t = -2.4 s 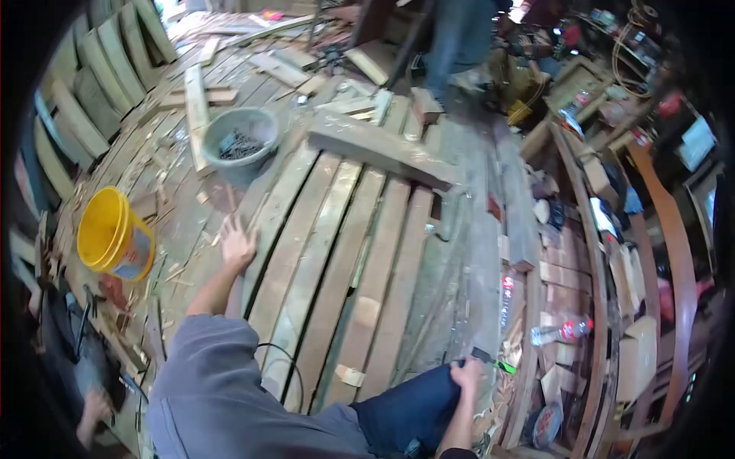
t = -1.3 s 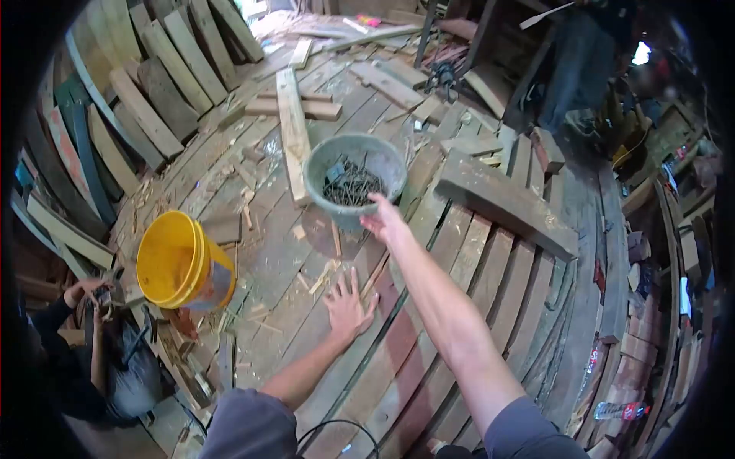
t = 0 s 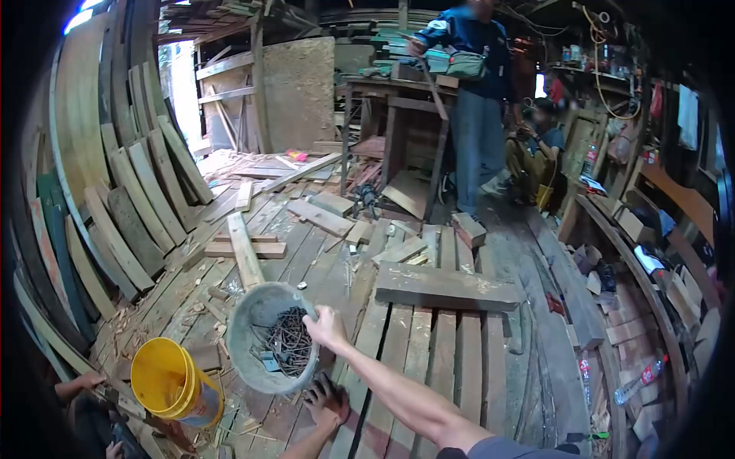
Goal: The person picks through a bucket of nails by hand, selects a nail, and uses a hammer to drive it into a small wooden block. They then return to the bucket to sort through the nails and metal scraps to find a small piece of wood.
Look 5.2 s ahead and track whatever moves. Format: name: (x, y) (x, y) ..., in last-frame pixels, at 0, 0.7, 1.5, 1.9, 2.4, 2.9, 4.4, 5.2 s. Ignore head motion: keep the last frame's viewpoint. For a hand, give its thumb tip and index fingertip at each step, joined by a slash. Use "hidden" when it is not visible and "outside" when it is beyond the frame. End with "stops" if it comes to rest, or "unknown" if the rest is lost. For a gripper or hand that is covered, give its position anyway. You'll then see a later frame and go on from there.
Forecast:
grey bucket of nails: (273, 339) (440, 353) (486, 403) (497, 406) (483, 406) (500, 432) (479, 422) (479, 422)
left hand: (347, 392)/(320, 378) (349, 397)/(324, 379) (343, 396)/(320, 376) (355, 396)/(338, 377) (436, 376)/(408, 366) (439, 421)/(416, 428) (465, 412)/(472, 405) (477, 412)/(481, 409)
right hand: (308, 316)/(316, 319) (478, 368)/(477, 375) (507, 431)/(498, 437) (529, 447)/outside outside stops

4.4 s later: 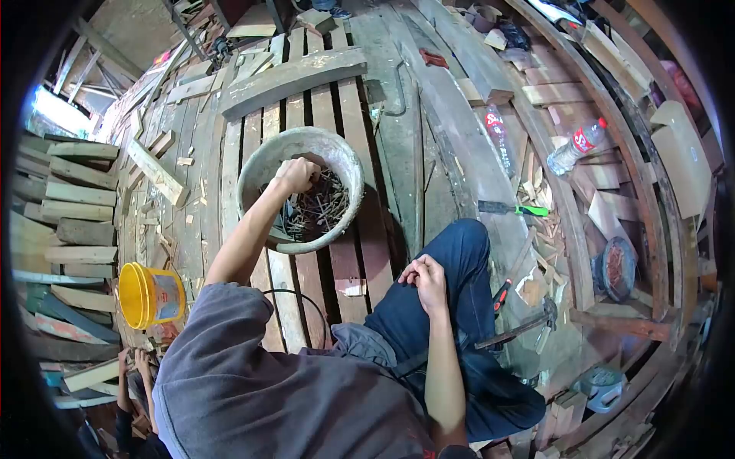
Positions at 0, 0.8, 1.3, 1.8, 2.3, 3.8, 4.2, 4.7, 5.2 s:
left hand: (307, 186)/(314, 177) (317, 183)/(323, 178) (318, 180)/(320, 177) (342, 152)/(344, 153) (327, 177)/(325, 175) (328, 217)/(332, 216) (327, 191)/(328, 189) (336, 161)/(341, 164) (335, 159)/(341, 161)
right hand: (416, 261)/(414, 271) (417, 258)/(415, 267) (418, 260)/(416, 267) (421, 258)/(418, 267) (420, 259)/(418, 267) (413, 245)/(412, 252) stops

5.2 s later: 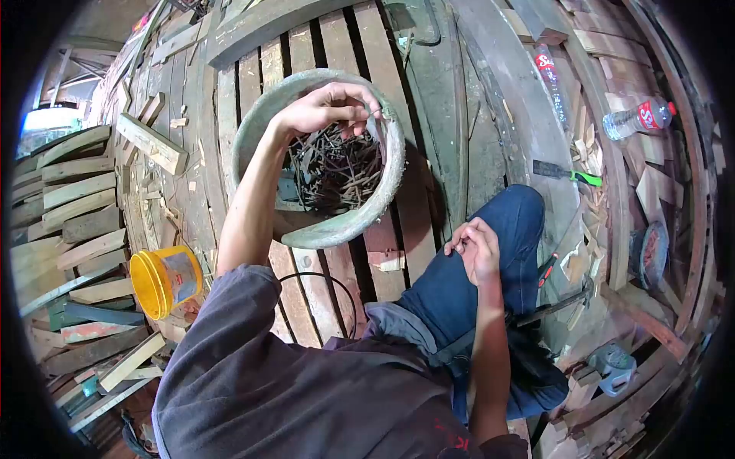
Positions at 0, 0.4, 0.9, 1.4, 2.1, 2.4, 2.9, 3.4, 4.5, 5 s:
left hand: (367, 116)/(376, 119) (370, 124)/(374, 125) (385, 114)/(379, 119) (382, 114)/(378, 118) (389, 115)/(383, 113) (394, 119)/(383, 118) (394, 103)/(374, 100) (537, 159)/(522, 149) (559, 164)/(552, 155) (510, 130)/(504, 123)
right hand: (470, 227)/(468, 236) (470, 227)/(468, 236) (471, 227)/(469, 236) (471, 226)/(469, 235) (476, 238)/(476, 246) (479, 243)/(476, 252) (487, 260)/(480, 265) (489, 256)/(481, 259) unknown

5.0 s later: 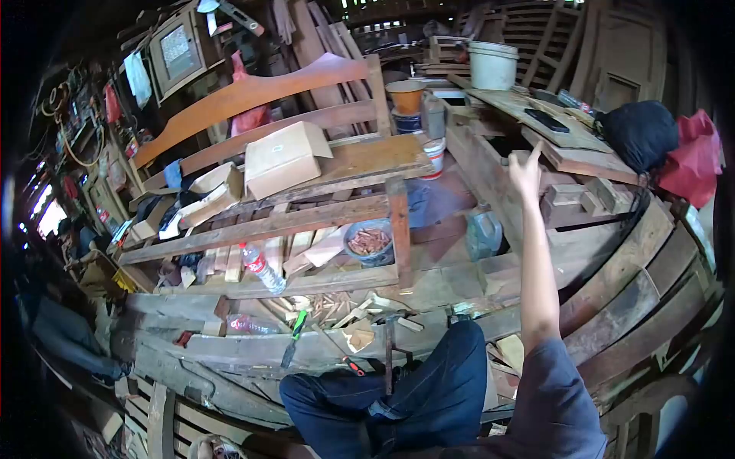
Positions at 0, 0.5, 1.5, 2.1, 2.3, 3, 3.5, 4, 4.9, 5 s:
left hand: (235, 390)/(234, 390) (220, 449)/(217, 440) outside outside outside outside outside outside outside outside
right hand: (510, 155)/(540, 144) (385, 342)/(385, 345) (394, 338)/(395, 341) (396, 339)/(397, 341) (396, 339)/(397, 342) (389, 338)/(391, 341) (402, 328)/(371, 294) (448, 400)/(405, 350) (372, 330)/(368, 317) (400, 336)/(395, 327)

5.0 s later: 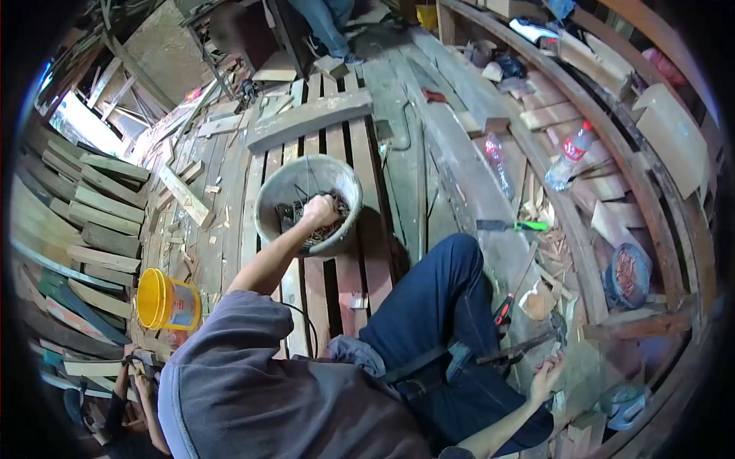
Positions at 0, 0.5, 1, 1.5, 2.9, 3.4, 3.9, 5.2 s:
left hand: (335, 213)/(331, 213) (338, 216)/(332, 213) (331, 189)/(323, 190) (331, 207)/(325, 203) (334, 204)/(331, 200) (323, 199)/(327, 194) (323, 206)/(315, 203) (310, 227)/(312, 217)
right hand: (547, 359)/(556, 351) (544, 354)/(554, 345) (538, 353)/(546, 343) (531, 353)/(536, 347) (524, 361)/(535, 361) (522, 371)/(527, 368) (520, 371)/(521, 366) (519, 364)/(520, 365)

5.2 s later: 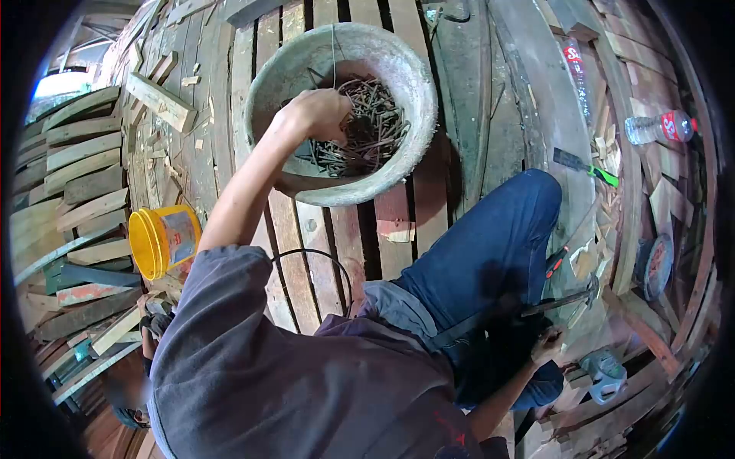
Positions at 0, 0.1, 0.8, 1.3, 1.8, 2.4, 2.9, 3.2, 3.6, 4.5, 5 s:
long metal nail: hidden hidden hidden hidden hidden (335, 126) (550, 269) (560, 331) stops
left hand: (337, 138)/(339, 120) (323, 156)/(327, 138) (324, 153)/(326, 142) (321, 161)/(322, 150) (322, 152)/(321, 144) (332, 128)/(330, 119) (532, 244)/(532, 234) (563, 329)/(562, 324) outside (597, 355)/(597, 351) (557, 329)/(556, 326)
right hand: (553, 328)/(554, 328) (553, 327)/(553, 328) (553, 326)/(553, 327) (552, 325)/(553, 326) (554, 325)/(555, 326) (555, 327)/(555, 327) (569, 322)/(562, 315) (570, 336)/(553, 337) (577, 352)/(567, 353) (565, 326)/(562, 331) (568, 326)/(565, 330)

